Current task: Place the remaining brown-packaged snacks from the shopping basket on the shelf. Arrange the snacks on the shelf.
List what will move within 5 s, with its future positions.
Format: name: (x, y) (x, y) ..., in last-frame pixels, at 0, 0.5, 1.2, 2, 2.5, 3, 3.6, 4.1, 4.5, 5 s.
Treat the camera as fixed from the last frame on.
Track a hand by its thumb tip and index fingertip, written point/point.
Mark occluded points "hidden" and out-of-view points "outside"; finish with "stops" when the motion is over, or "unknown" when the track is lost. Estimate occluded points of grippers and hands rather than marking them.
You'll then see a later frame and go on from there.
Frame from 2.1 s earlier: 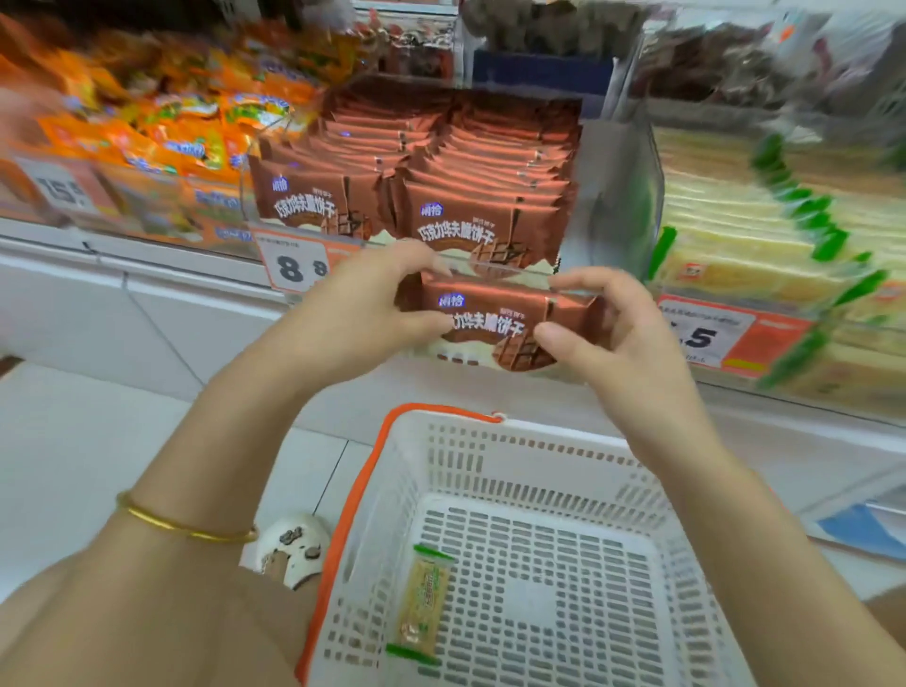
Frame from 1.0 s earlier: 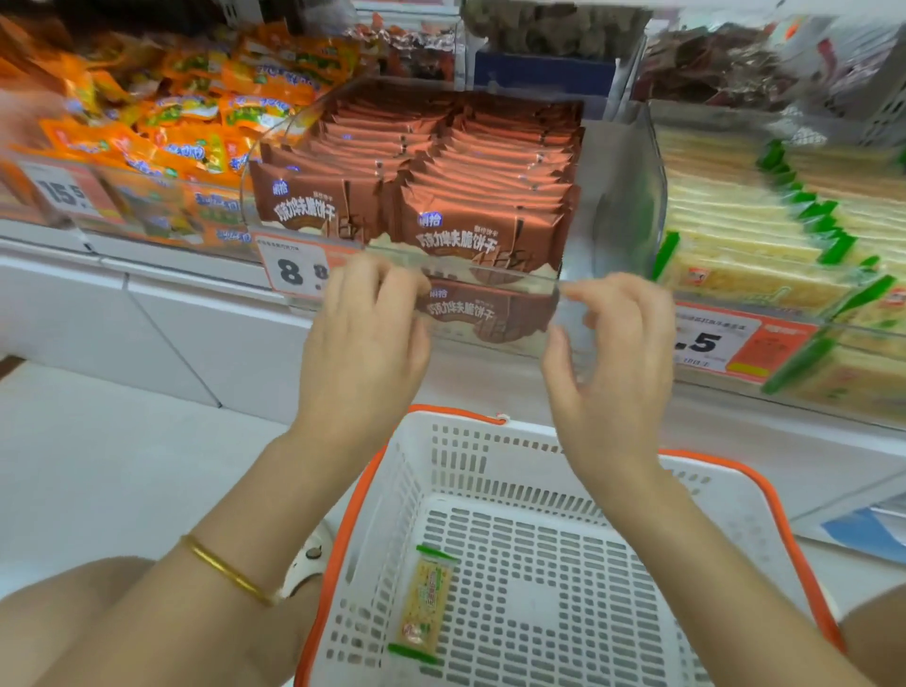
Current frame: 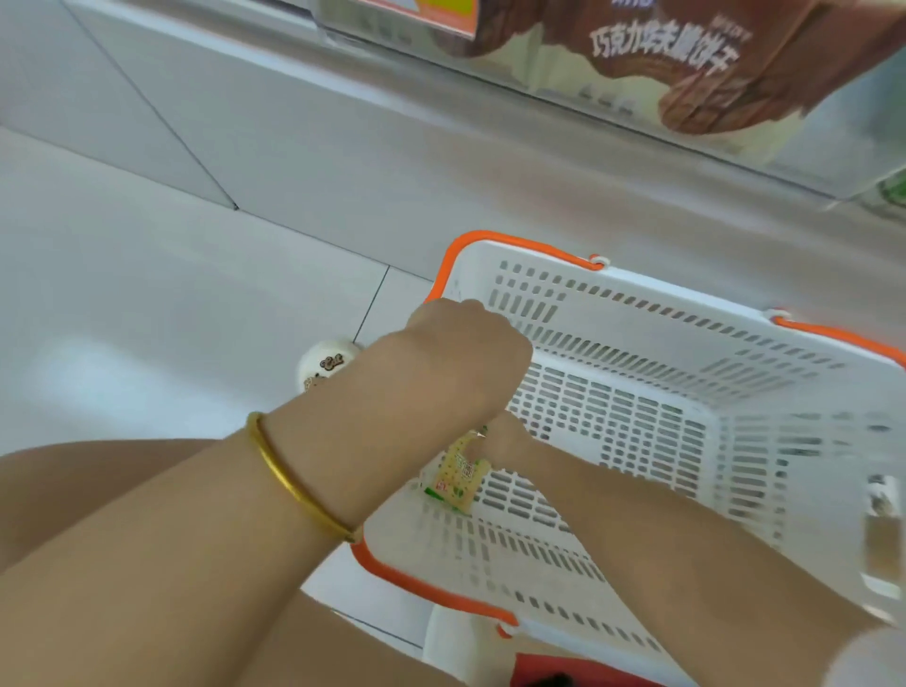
left hand: (484, 365)/(487, 357) outside outside outside outside outside outside outside outside outside
right hand: (467, 455)/(476, 451) outside outside outside outside outside outside outside outside outside

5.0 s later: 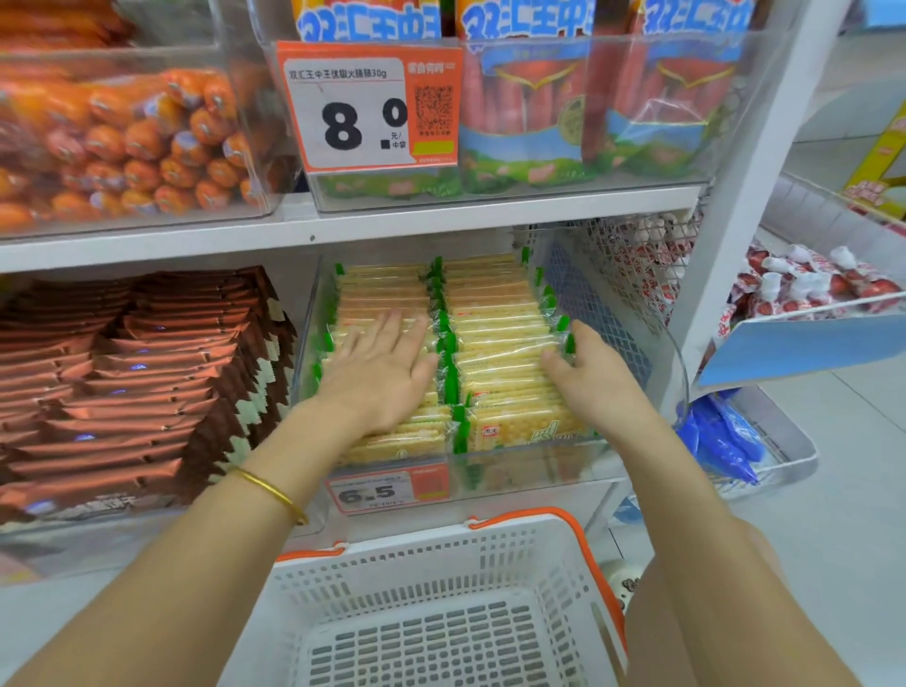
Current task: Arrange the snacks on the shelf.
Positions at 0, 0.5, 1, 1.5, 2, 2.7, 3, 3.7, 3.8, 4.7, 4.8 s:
clear bin of yellow cracker packets: (484, 375) (484, 375) (484, 375) (488, 368) (489, 355) (486, 336) stops
left hand: (434, 349)/(425, 310) (444, 355)/(434, 317) (444, 354)/(430, 316) (442, 445)/(448, 455) (424, 415)/(443, 432) (433, 398)/(445, 409) (425, 346)/(412, 315) (426, 360)/(424, 325) (419, 353)/(421, 320) (78, 402)/(103, 352) (80, 412)/(105, 363)
right hand: (544, 344)/(563, 318) (554, 368)/(581, 355) (586, 364)/(609, 337) (487, 442)/(488, 441) (485, 407)/(491, 420) (485, 387)/(491, 399) (491, 327)/(498, 304) (470, 332)/(471, 310) (441, 329)/(442, 309) (146, 407)/(174, 367) (145, 409)/(171, 369)

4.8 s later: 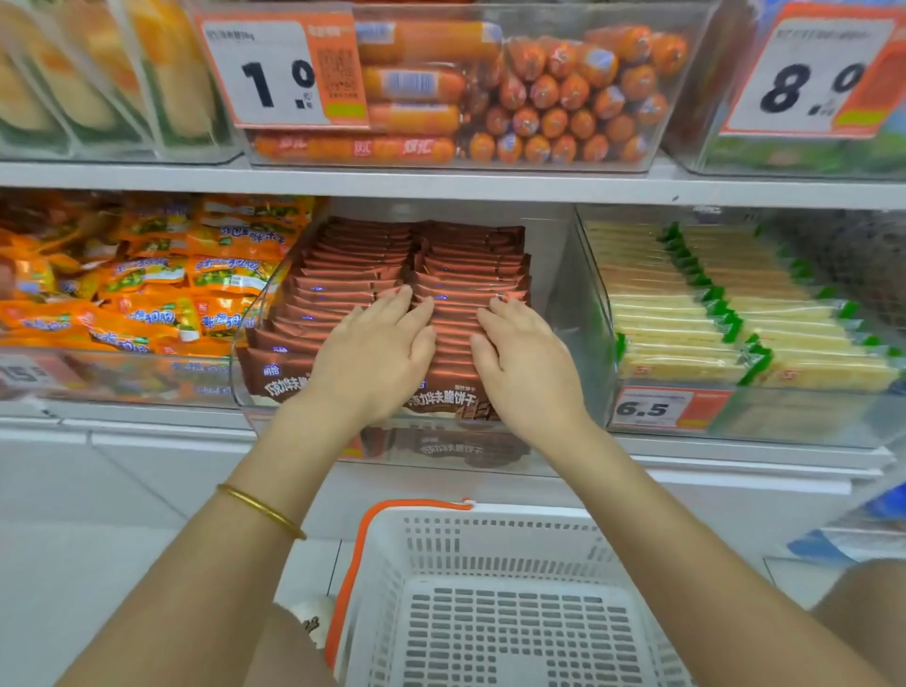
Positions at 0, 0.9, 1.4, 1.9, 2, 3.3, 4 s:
left hand: (429, 325)/(432, 288) (465, 285)/(455, 254) (468, 253)/(454, 222) (469, 254)/(455, 226) (465, 253)/(453, 225) (319, 303)/(333, 279) (310, 314)/(326, 292)
right hand: (475, 333)/(478, 303) (499, 274)/(506, 279) (505, 244)/(518, 244) (491, 246)/(485, 250) (491, 246)/(490, 251) (368, 299)/(374, 294) (359, 314)/(372, 317)

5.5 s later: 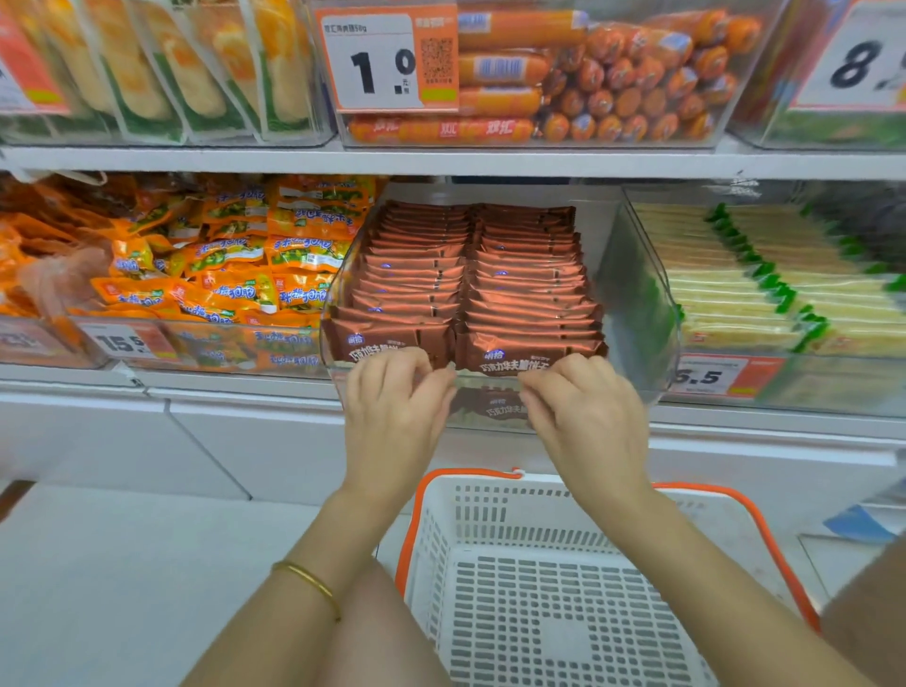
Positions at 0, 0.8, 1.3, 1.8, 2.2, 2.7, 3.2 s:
clear bin of brown wafer packets: (501, 309) (501, 306) (501, 285) (503, 286) (504, 283) (504, 288) (509, 288)
left hand: (439, 382)/(439, 374) (435, 369)/(444, 362) (441, 322)/(449, 321) (442, 322)/(446, 317) (443, 328)/(442, 333) (435, 345)/(442, 339) (473, 354)/(467, 331)
right hand: (530, 387)/(529, 379) (529, 377)/(533, 372) (534, 337)/(537, 336) (536, 338)/(539, 341) (560, 350)/(574, 348) (562, 356)/(576, 354) (594, 358)/(598, 347)

